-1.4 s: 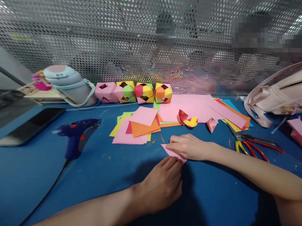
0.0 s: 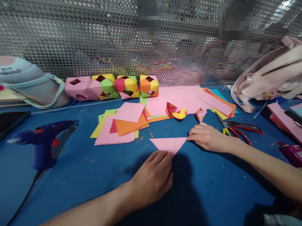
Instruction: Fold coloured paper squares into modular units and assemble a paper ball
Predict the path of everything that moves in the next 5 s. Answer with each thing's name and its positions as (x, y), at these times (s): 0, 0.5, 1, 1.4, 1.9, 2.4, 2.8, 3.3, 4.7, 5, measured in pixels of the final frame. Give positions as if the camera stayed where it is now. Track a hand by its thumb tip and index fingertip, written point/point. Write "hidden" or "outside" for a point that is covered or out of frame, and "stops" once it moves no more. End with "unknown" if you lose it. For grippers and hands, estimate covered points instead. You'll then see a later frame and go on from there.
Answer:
pink paper square: (169, 145) (166, 145) (161, 146) (168, 145) (172, 148) (165, 140) (153, 127) (154, 129) (157, 130) (162, 135)
small pink and orange folded paper unit: (201, 115) (201, 115) (201, 115) (201, 115) (201, 115) (201, 115) (201, 115) (202, 115) (211, 115) (211, 115)
left hand: (172, 172)/(176, 164) (173, 172)/(176, 166) (173, 172)/(176, 163) (173, 172)/(175, 165) (158, 149)/(166, 145) (155, 142)/(157, 137) (148, 133)/(145, 128) (148, 136)/(144, 130) (148, 138)/(149, 131) (152, 142)/(152, 135)
right hand: (193, 139)/(188, 141) (180, 149)/(168, 145) (165, 149)/(154, 144) (196, 146)/(182, 142) (190, 181)/(179, 175) outside/(143, 185) (206, 147)/(209, 129) (200, 140)/(207, 125) (167, 150)/(165, 134) (168, 139)/(169, 142)

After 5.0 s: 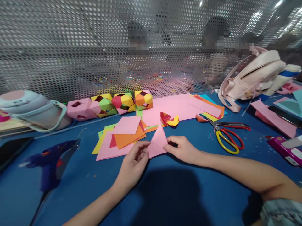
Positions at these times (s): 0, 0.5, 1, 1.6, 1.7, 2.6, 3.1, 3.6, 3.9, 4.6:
pink paper square: (158, 143) (160, 152) (163, 151) (159, 151) (159, 153) (163, 157) (164, 162) (164, 164) (165, 163) (157, 151)
left hand: (149, 151)/(149, 144) (155, 153)/(153, 144) (156, 161)/(156, 147) (153, 151)/(151, 146) (153, 150)/(150, 148) (152, 154)/(154, 148) (152, 156)/(161, 151) (152, 161)/(159, 158) (152, 160)/(158, 157) (152, 150)/(146, 145)
right hand: (164, 146)/(165, 149) (164, 149)/(170, 155) (165, 145)/(176, 152) (165, 151)/(165, 147) (166, 152)/(164, 148) (170, 151)/(165, 149) (170, 152)/(160, 150) (169, 154)/(169, 156) (172, 151)/(173, 153) (169, 147)/(164, 135)

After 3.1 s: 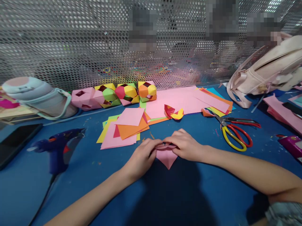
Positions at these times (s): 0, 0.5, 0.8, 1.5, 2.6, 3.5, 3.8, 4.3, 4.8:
pink paper square: (167, 154) (167, 156) (167, 155) (160, 143) (164, 157) (165, 149) (166, 150) (163, 147) (161, 150)
left hand: (155, 148)/(164, 144) (155, 153)/(162, 150) (155, 152)/(161, 150) (155, 143)/(149, 137) (152, 151)/(161, 147) (152, 148)/(157, 140) (154, 150)/(158, 146) (159, 145)/(159, 140) (159, 145)/(156, 137)
right hand: (173, 146)/(163, 143) (172, 147)/(172, 149) (175, 144)/(176, 146) (172, 141)/(167, 128) (171, 146)/(164, 145) (174, 138)/(167, 134) (174, 138)/(167, 134) (171, 140)/(168, 129) (170, 145)/(166, 133)

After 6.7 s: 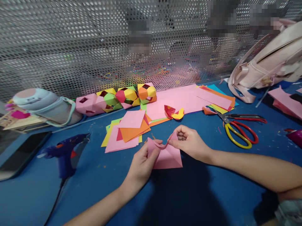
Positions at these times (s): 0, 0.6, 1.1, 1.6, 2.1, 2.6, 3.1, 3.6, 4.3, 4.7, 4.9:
pink paper square: (166, 153) (169, 163) (167, 164) (166, 162) (168, 162) (167, 164) (166, 163) (165, 162) (165, 159) stops
left hand: (159, 147)/(162, 145) (168, 154)/(169, 164) (167, 153)/(167, 160) (166, 151)/(167, 157) (166, 150)/(164, 160) (166, 152)/(166, 158) (163, 153)/(169, 158) (162, 154)/(170, 154) (163, 152)/(168, 151) (163, 150)/(167, 148) (162, 149)/(168, 148)
right hand: (169, 143)/(175, 139) (166, 150)/(167, 158) (168, 153)/(161, 152) (165, 159)/(162, 151) (167, 148)/(163, 149) (168, 151)/(163, 153) (173, 153)/(165, 158) (172, 154)/(167, 157) (167, 151)/(166, 150) (169, 146)/(167, 150) (169, 146)/(167, 149)

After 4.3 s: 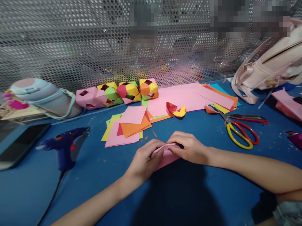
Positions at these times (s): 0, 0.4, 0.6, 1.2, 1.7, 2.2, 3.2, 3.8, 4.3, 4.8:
left hand: (163, 149)/(169, 148) (164, 147)/(168, 145) (163, 146)/(169, 145) (165, 146)/(168, 148) (167, 147)/(170, 150) (166, 150)/(166, 154) (165, 147)/(161, 146) (165, 148)/(161, 148) (164, 150)/(159, 152) (162, 151)/(157, 153)
right hand: (168, 148)/(167, 147) (170, 143)/(168, 147) (170, 143)/(168, 147) (168, 144)/(166, 143) (168, 145)/(166, 145) (168, 147)/(167, 150) (170, 144)/(169, 146) (169, 144)/(167, 145) (170, 143)/(171, 146) (172, 142)/(171, 148)

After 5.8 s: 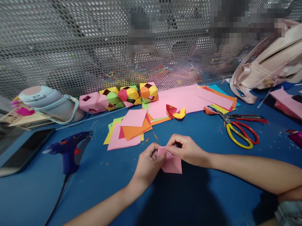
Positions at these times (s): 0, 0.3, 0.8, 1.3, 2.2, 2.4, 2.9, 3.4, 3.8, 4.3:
pink paper square: (171, 160) (170, 159) (170, 159) (170, 160) (172, 162) (172, 162) (173, 167) (171, 157) (170, 155) (167, 148)
left hand: (167, 151)/(163, 153) (166, 152)/(162, 153) (166, 151)/(162, 153) (165, 152)/(163, 153) (171, 152)/(165, 153) (171, 152)/(167, 155) (170, 153)/(169, 162) (167, 148)/(165, 153) (165, 147)/(163, 152) (167, 149)/(164, 144)
right hand: (166, 148)/(168, 150) (166, 148)/(168, 152) (164, 149)/(166, 154) (167, 148)/(167, 154) (168, 150)/(167, 154) (168, 152)/(167, 156) (166, 155)/(165, 158) (167, 146)/(170, 152) (167, 147)/(165, 147) (172, 144)/(165, 138)

